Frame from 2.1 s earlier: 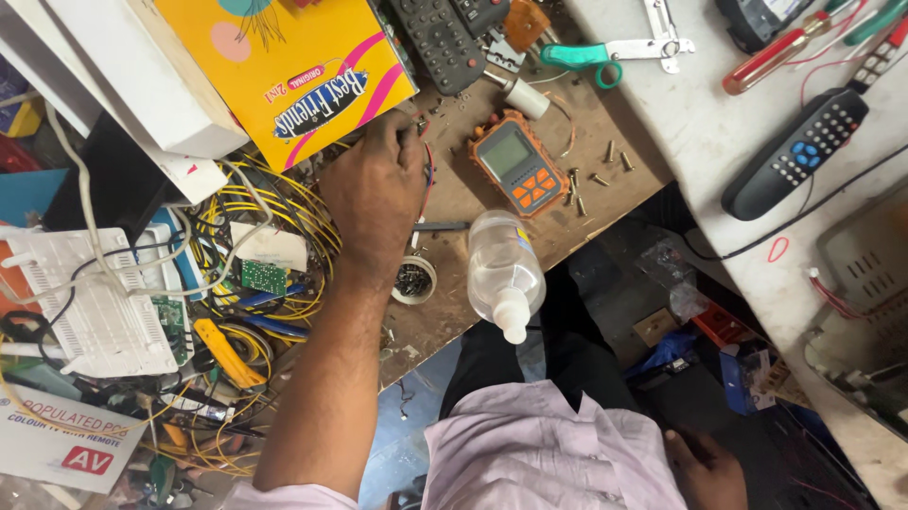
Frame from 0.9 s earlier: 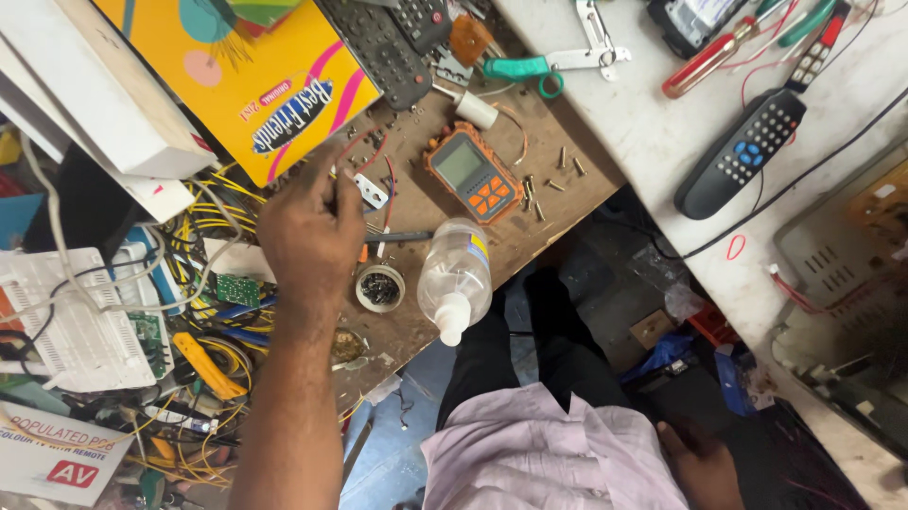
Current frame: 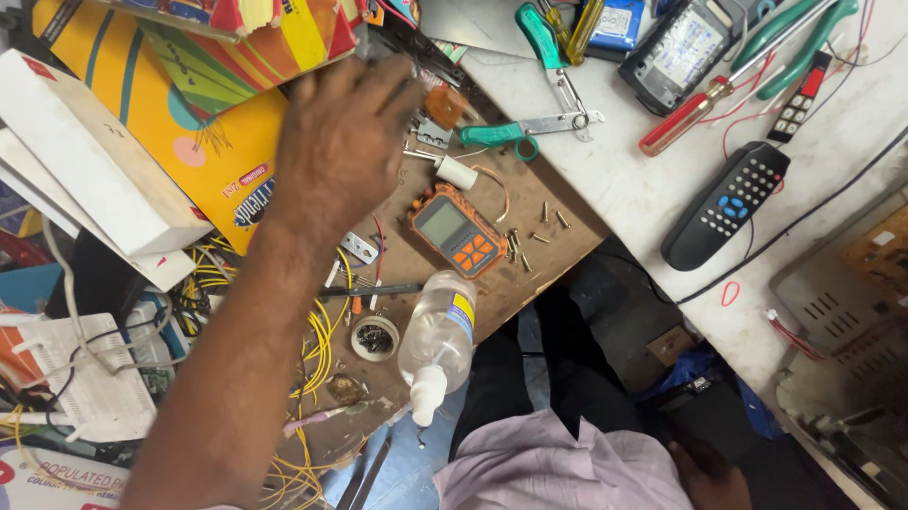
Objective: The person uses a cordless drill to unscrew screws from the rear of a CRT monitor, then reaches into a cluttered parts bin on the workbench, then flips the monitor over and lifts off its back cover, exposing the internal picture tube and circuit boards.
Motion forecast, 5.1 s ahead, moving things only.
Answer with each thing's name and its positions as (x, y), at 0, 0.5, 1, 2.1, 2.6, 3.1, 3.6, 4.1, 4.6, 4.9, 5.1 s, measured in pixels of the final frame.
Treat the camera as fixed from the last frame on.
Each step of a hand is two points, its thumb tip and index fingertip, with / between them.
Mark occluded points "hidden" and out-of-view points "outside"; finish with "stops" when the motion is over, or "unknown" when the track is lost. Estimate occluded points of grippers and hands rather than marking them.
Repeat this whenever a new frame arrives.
left hand: (389, 137)/(406, 96) (391, 163)/(370, 103) (434, 153)/(444, 106) (326, 224)/(323, 193) (400, 189)/(393, 166) (436, 63)/(425, 58) (458, 85)/(441, 65) (443, 100)/(442, 88) (431, 105)/(425, 89) (314, 268)/(301, 244) (258, 442)/(233, 429)
right hand: (664, 434)/(674, 423) (652, 426)/(651, 399) (648, 431)/(637, 403) (645, 425)/(641, 400) (645, 419)/(647, 398) (651, 433)/(663, 416) (653, 425)/(661, 411) (659, 432)/(672, 421) (653, 426)/(664, 421) (655, 423)/(660, 412) (644, 400)/(649, 382)

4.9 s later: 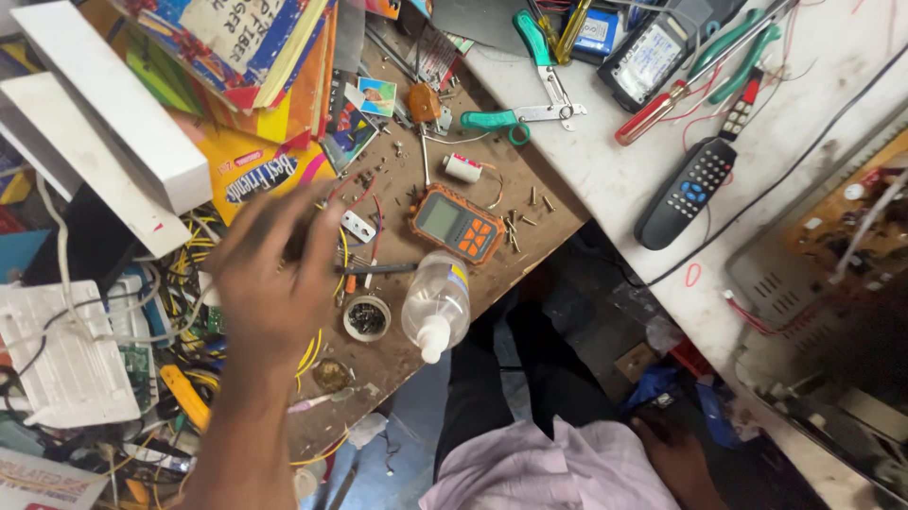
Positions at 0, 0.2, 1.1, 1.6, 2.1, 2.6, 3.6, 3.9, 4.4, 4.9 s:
small green circuit board: (218, 315) (218, 315) hidden hidden hidden hidden hidden (121, 366) (120, 382) (120, 382)
white paper slip: (230, 287) (230, 287) (230, 289) hidden hidden hidden hidden hidden (166, 404) (166, 404)
white plastic block: hidden hidden hidden (225, 294) (217, 293) (188, 338) (174, 339) stops
blue-handled cutters: hidden hidden hidden hidden hidden (108, 371) (109, 394) (110, 400) hidden hidden
left hand: (331, 210)/(321, 186) (258, 387)/(235, 372) (221, 343)/(216, 303) (210, 339)/(227, 301) (224, 347)/(221, 334) (173, 353)/(176, 334) (224, 358)/(224, 340) (180, 396)/(185, 377) (233, 373)/(239, 343) (219, 356)/(215, 337)
right hand: (626, 411)/(630, 402) (616, 386)/(620, 371) (251, 326)/(246, 285) (257, 342)/(252, 314) (242, 442)/(226, 410) (330, 415)/(335, 363) (302, 420)/(286, 391) (278, 437)/(256, 410) (273, 427)/(256, 399) (271, 410)/(262, 367)

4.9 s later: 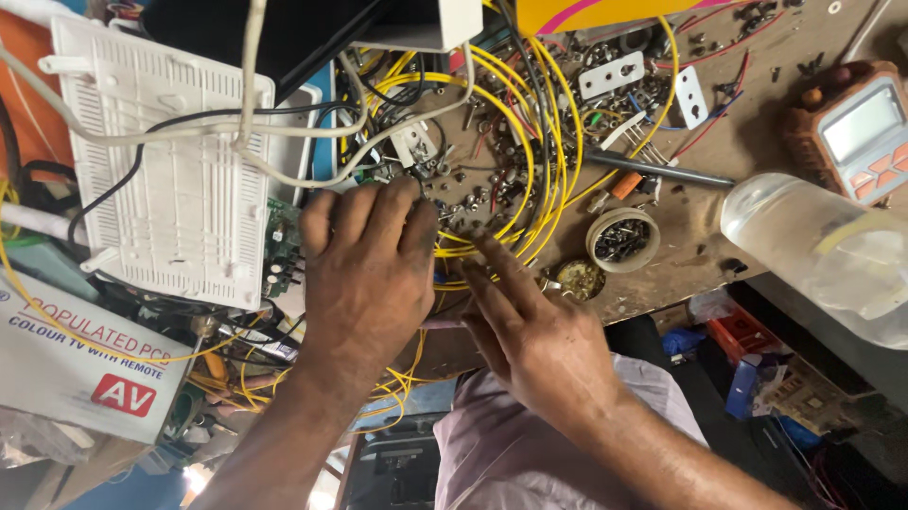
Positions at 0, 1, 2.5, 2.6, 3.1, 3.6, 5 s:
coil of yellow cable: (482, 156) (445, 157) (382, 132) (381, 130) (379, 129) (372, 128) (389, 110)
left hand: (424, 237)/(425, 209) (449, 237)/(466, 182) (562, 124)/(564, 108) (552, 130)/(564, 106) (547, 161)/(572, 123) (558, 154)/(585, 101) (562, 82)/(567, 34)
right hand: (471, 323)/(473, 266) (437, 357)/(481, 256) (429, 338)/(417, 300) (429, 340)/(424, 306) (430, 351)/(428, 320) (423, 354)/(429, 332) (426, 335)/(417, 295)

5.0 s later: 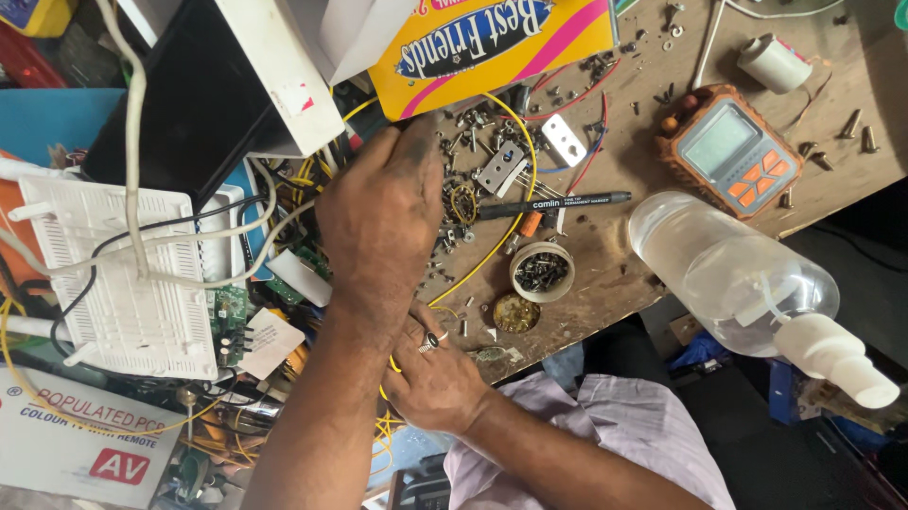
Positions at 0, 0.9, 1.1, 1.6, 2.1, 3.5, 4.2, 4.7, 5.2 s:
white router with antennas: (121, 276) (121, 276) (121, 276) (121, 276) (121, 276) (37, 327) (101, 300) (81, 327) (59, 356)
coil of yellow cable: (315, 191) (386, 235) stops
white paper slip: (270, 343) (270, 343) (270, 343) (270, 343) (270, 343) (270, 343) (289, 301) (309, 289) (328, 277)
white glue bottle with blue cap: hidden (246, 406) (246, 406) (246, 406) (246, 406) (246, 406) (263, 376) (278, 350) (276, 338)
left hand: (438, 152)/(430, 114) outside outside (480, 246)/(437, 200) outside outside/(184, 502) (338, 458)/(313, 434) (263, 456)/(240, 427) (227, 416)/(171, 394)
right hand: (389, 385)/(373, 349) outside outside outside outside outside (202, 385)/(46, 349) (170, 305)/(78, 292) (156, 361)/(48, 338)

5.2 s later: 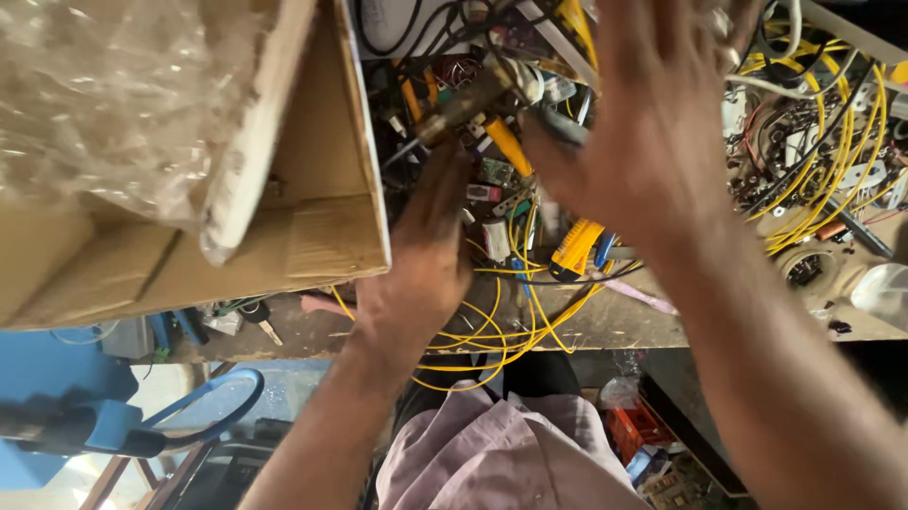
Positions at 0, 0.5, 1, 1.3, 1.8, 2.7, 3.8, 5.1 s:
small metal drill bit: hidden hidden hidden hidden hidden (492, 231) outside outside
yellow stripping tool: (576, 246) (631, 184) (642, 170) (642, 170) (642, 170) (642, 170) hidden hidden
white glue bottle with blue cap: (562, 182) (522, 174) (559, 148) (561, 143) (590, 130) (571, 137) hidden hidden
left hand: (455, 226)/(458, 159) (437, 195)/(442, 164) (455, 197)/(456, 176) (451, 200)/(457, 176) (455, 200)/(459, 175) (488, 231)/(489, 225) outside outside
right hand: (544, 112)/outside (493, 255)/(518, 210) (487, 246)/(536, 163) (487, 236)/(541, 155) (488, 236)/(561, 145) (493, 239)/(539, 165) outside outside

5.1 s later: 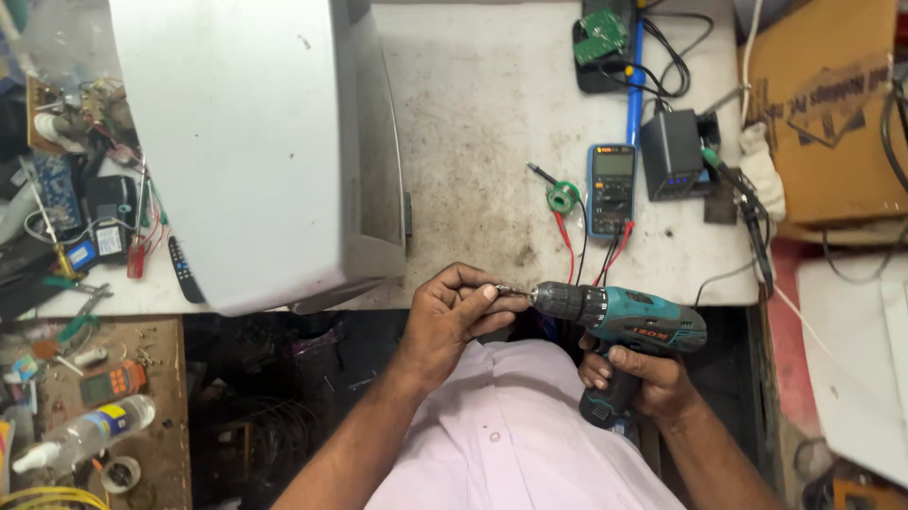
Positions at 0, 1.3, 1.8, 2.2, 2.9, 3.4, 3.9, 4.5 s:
teal cordless drill: (631, 319) (513, 232) (502, 227) (504, 229) (498, 231) stops
small metal drill bit: (511, 290) (439, 226) (428, 226) stops
left hand: (488, 284)/(495, 284) (437, 263)/(433, 257) (405, 231)/(408, 237) (405, 238)/(411, 245) stops
right hand: (617, 353)/(587, 341) (506, 255)/(493, 258) (494, 250)/(484, 254) (495, 250)/(485, 254) (488, 251)/(480, 258) stops

